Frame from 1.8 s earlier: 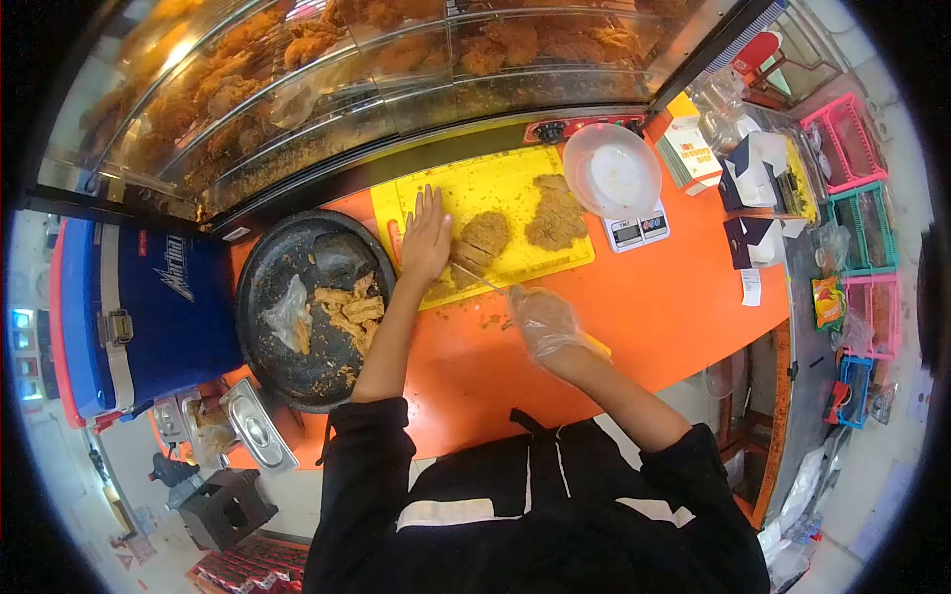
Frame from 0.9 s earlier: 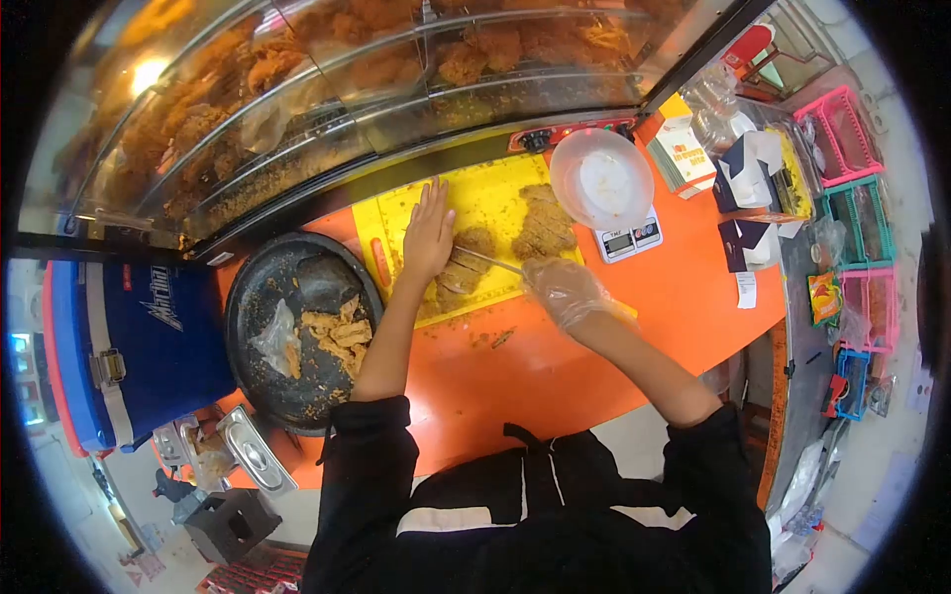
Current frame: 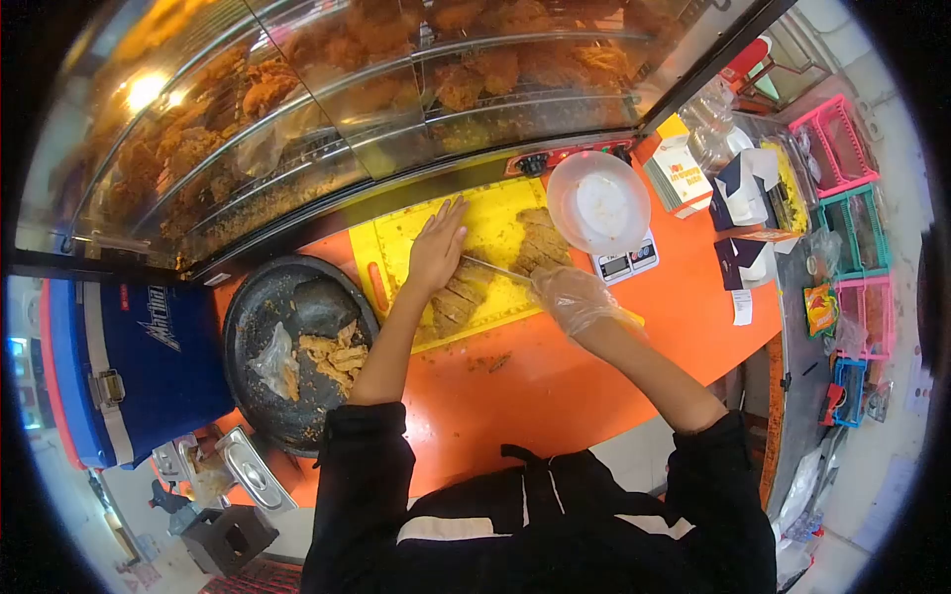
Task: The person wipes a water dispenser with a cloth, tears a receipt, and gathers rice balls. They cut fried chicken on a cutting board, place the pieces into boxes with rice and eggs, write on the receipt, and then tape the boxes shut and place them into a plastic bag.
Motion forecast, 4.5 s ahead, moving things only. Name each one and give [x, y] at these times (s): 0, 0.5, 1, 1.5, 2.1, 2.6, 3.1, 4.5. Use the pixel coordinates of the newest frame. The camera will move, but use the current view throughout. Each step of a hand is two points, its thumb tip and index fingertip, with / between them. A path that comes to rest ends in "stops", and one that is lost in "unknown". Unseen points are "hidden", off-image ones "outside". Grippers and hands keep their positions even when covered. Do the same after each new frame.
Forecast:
yellow-handled knife: [520, 278] [501, 287] [339, 406] [324, 410] stops
sliced fried chicken cutlet: [541, 241] [541, 241] [541, 241] [533, 242] [537, 254] [573, 270] [757, 244] [759, 251]
left hand: [464, 227]/[463, 204] [472, 234]/[473, 203] [403, 488]/[364, 465] [387, 510]/[351, 495] [399, 490]/[370, 467] [509, 474]/[467, 460] [631, 382]/[628, 358] [506, 473]/[491, 461]
right hand: [533, 290]/[543, 286] [513, 305]/[524, 306] [371, 421]/[355, 397] [505, 307]/[516, 227] [526, 295]/[525, 238] [605, 290]/[612, 255] [779, 259]/[780, 241] [795, 246]/[798, 236]

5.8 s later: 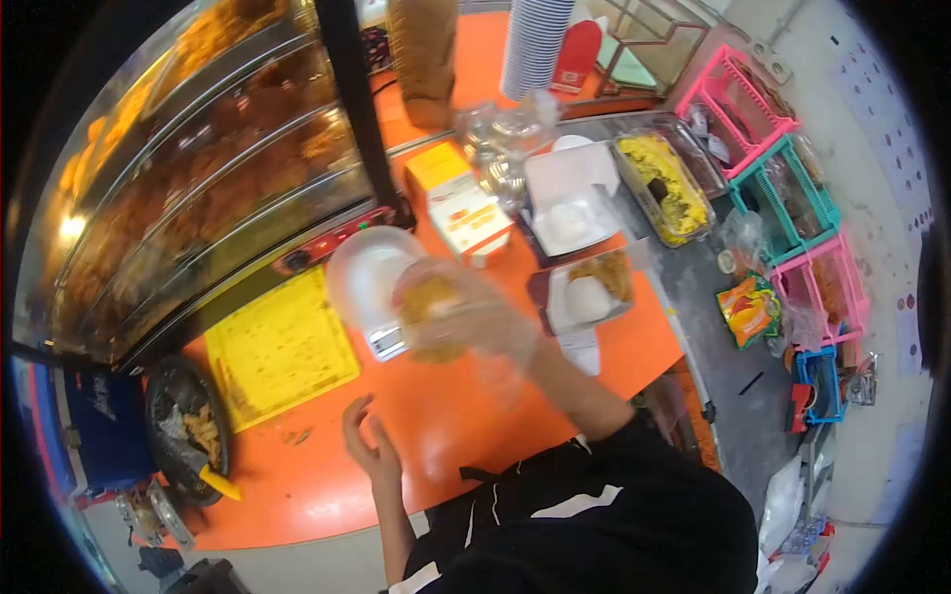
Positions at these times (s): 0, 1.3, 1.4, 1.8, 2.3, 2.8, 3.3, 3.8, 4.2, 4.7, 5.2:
sliced fried chicken cutlet: [431, 313] [594, 218] stops
black serving scoop: [658, 190] [658, 190] [658, 190] [656, 185] [647, 181] [683, 188] [685, 212] [679, 218] [688, 202] [621, 315] [626, 291]
left hand: [373, 416]/[364, 398] [555, 334]/[529, 311] [562, 346]/[528, 328] [634, 345]/[610, 326] [661, 231]/[642, 220] [670, 231]/[653, 233] [673, 230]/[652, 232] [665, 245]/[642, 232] [630, 347]/[621, 324] [549, 335]/[531, 320] [564, 351]/[526, 343]
right hand: [417, 342]/[405, 298] [699, 255]/[694, 245] [706, 245]/[704, 238] [657, 188]/[666, 175] [658, 189]/[658, 169] [689, 186]/[685, 180] [692, 217]/[689, 214] [691, 227]/[686, 218] [686, 204]/[686, 203] [626, 325]/[614, 309] [646, 311]/[638, 275]

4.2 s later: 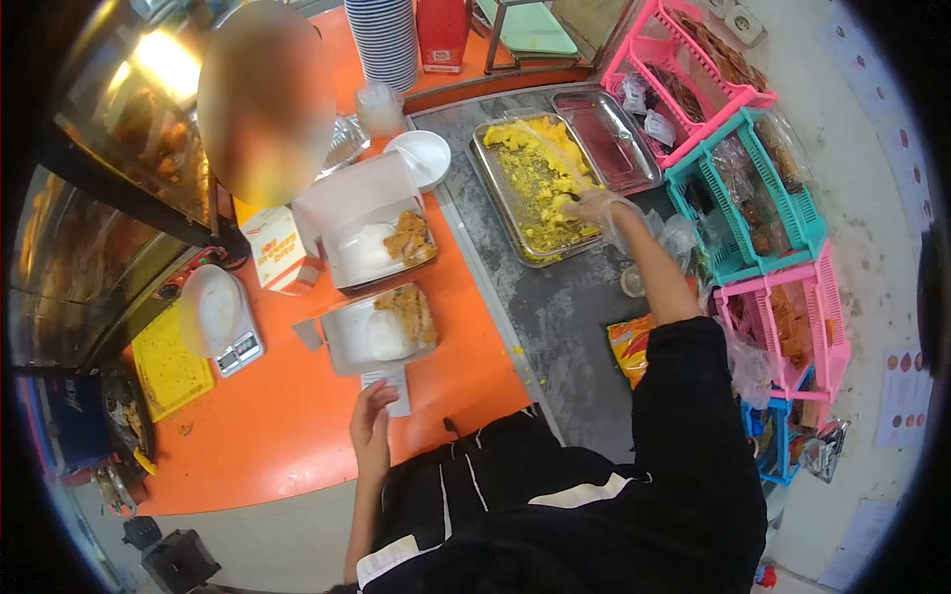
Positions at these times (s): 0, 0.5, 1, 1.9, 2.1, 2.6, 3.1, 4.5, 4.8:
black serving scoop: [569, 203] [385, 370] [377, 348] [559, 220] [535, 236] [550, 202] [525, 247] hidden hidden
left hand: [387, 410]/[381, 381] [319, 378]/[318, 357] [319, 400]/[296, 383] [542, 300]/[536, 244] [542, 318]/[537, 264] [348, 431]/[349, 410] [328, 453]/[325, 433] [371, 372]/[341, 344] [380, 400]/[362, 377]
right hand: [559, 208]/[573, 204] [375, 387]/[385, 359] [406, 373]/[384, 332] [574, 229]/[578, 221] [554, 250]/[558, 250] [548, 223]/[562, 212] [524, 274]/[528, 234] [556, 213]/[576, 188] [565, 316]/[576, 297]

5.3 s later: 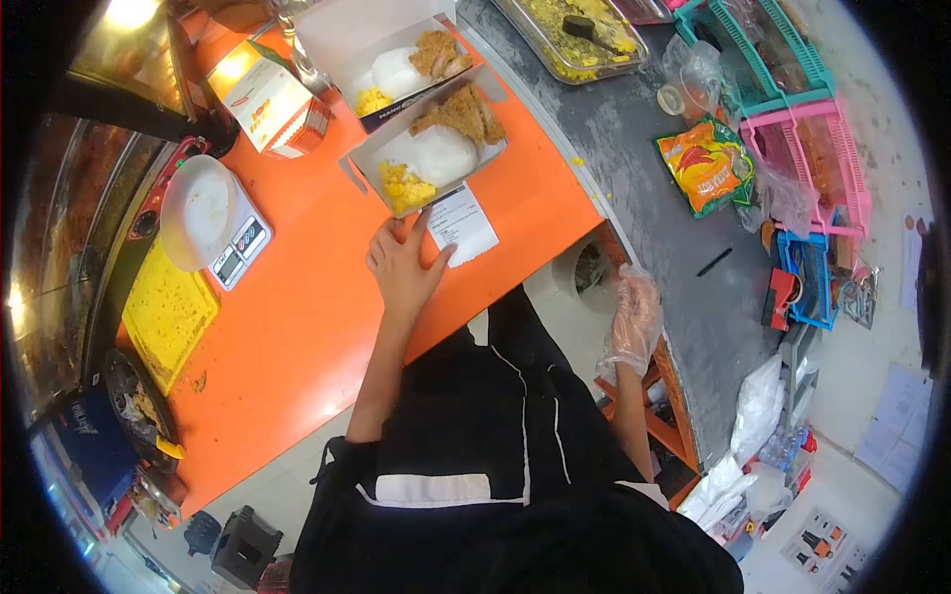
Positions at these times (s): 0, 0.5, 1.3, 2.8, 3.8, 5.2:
dark sauce sachet: hidden hidden hidden hidden [699, 76] [413, 33]
left hand: [451, 250]/[426, 216] [460, 264]/[443, 231] unknown
right hand: [627, 286]/[626, 278] [618, 340]/[620, 327] unknown

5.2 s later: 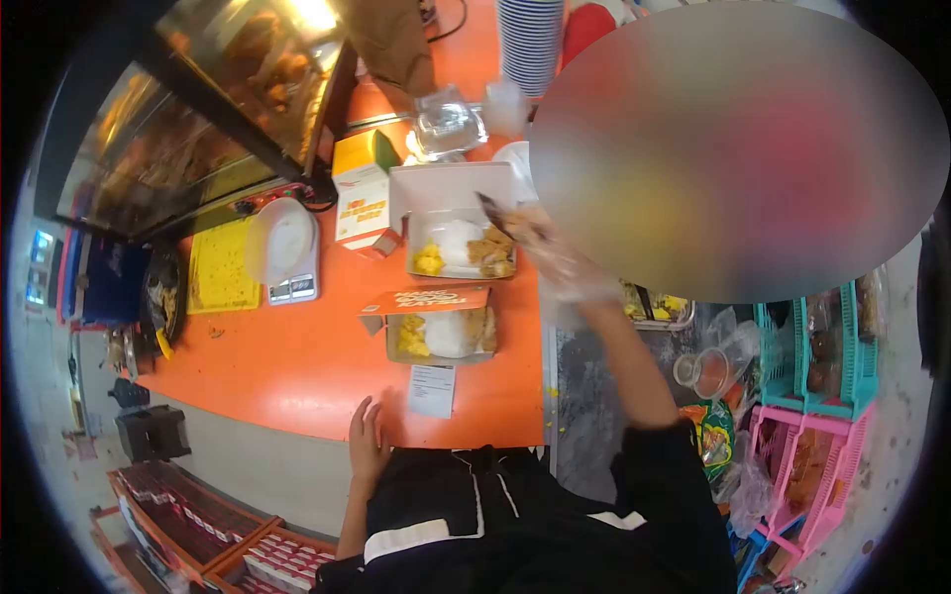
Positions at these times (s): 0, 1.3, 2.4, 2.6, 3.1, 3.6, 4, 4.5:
orange-lidded Mang Katsu meal box: [440, 328] [440, 328] [440, 328] [440, 328] [442, 327] [421, 340] [385, 374] [371, 398]
dark meal box with white interior: [459, 235] [459, 235] [459, 235] [459, 235] [459, 233] [451, 266] [442, 314] [488, 440]
white paper receipt: [431, 389] [431, 389] [431, 389] [431, 389] [436, 383] [396, 394] [345, 405] [331, 418]
dark sauce sachet: [493, 212] hidden [689, 552] stops
left hand: [382, 428]/[376, 405] [125, 455]/[125, 446] [249, 367]/[252, 354] [349, 389]/[357, 375] [428, 352]/[432, 348] [394, 365]/[400, 353] [342, 367]/[371, 362] [340, 384]/[377, 376]
right hand: [529, 231]/[531, 221] [158, 411]/[155, 398] [241, 364]/[239, 349] [532, 297]/[537, 290] [506, 248]/[514, 247] [501, 297]/[507, 299] [466, 370]/[463, 363] [497, 502]/[513, 477]

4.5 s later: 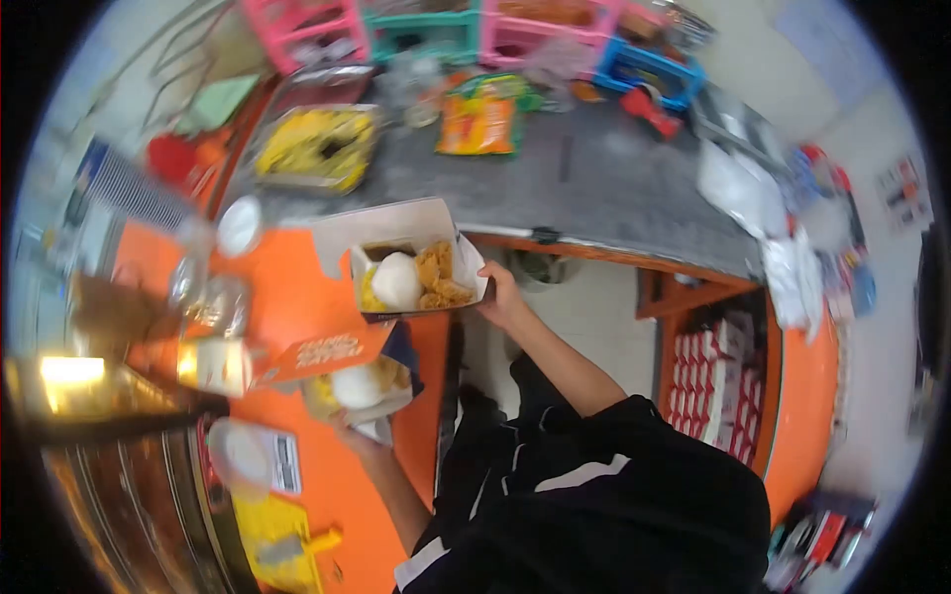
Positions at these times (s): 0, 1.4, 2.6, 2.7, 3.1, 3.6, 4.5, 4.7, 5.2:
orange-lidded Mang Katsu meal box: [357, 380] [648, 164] [648, 164] [648, 164] [648, 164] [648, 164] [655, 164] [652, 161] [647, 165]
dark meal box with white interior: [407, 269] [627, 124] stops
white paper receipt: [374, 431] [643, 216] stops
black pen: [563, 157] [554, 150] [664, 251] [657, 252] [663, 250] [694, 219] [703, 197] stops
left hand: [340, 409]/[348, 377] [622, 232]/[605, 207] [640, 234]/[633, 202] [640, 235]/[633, 203] [640, 235]/[633, 203] [633, 210]/[619, 184] [638, 168]/[629, 147] [640, 173]/[629, 153] [641, 181]/[649, 172]
right hand: [483, 268]/[463, 256] [555, 159]/[564, 164] [650, 222]/[653, 230] [645, 225]/[648, 233] [649, 222]/[654, 231] [696, 214]/[702, 222] [684, 184]/[682, 160] [680, 186]/[676, 159] [687, 141]/[681, 143]

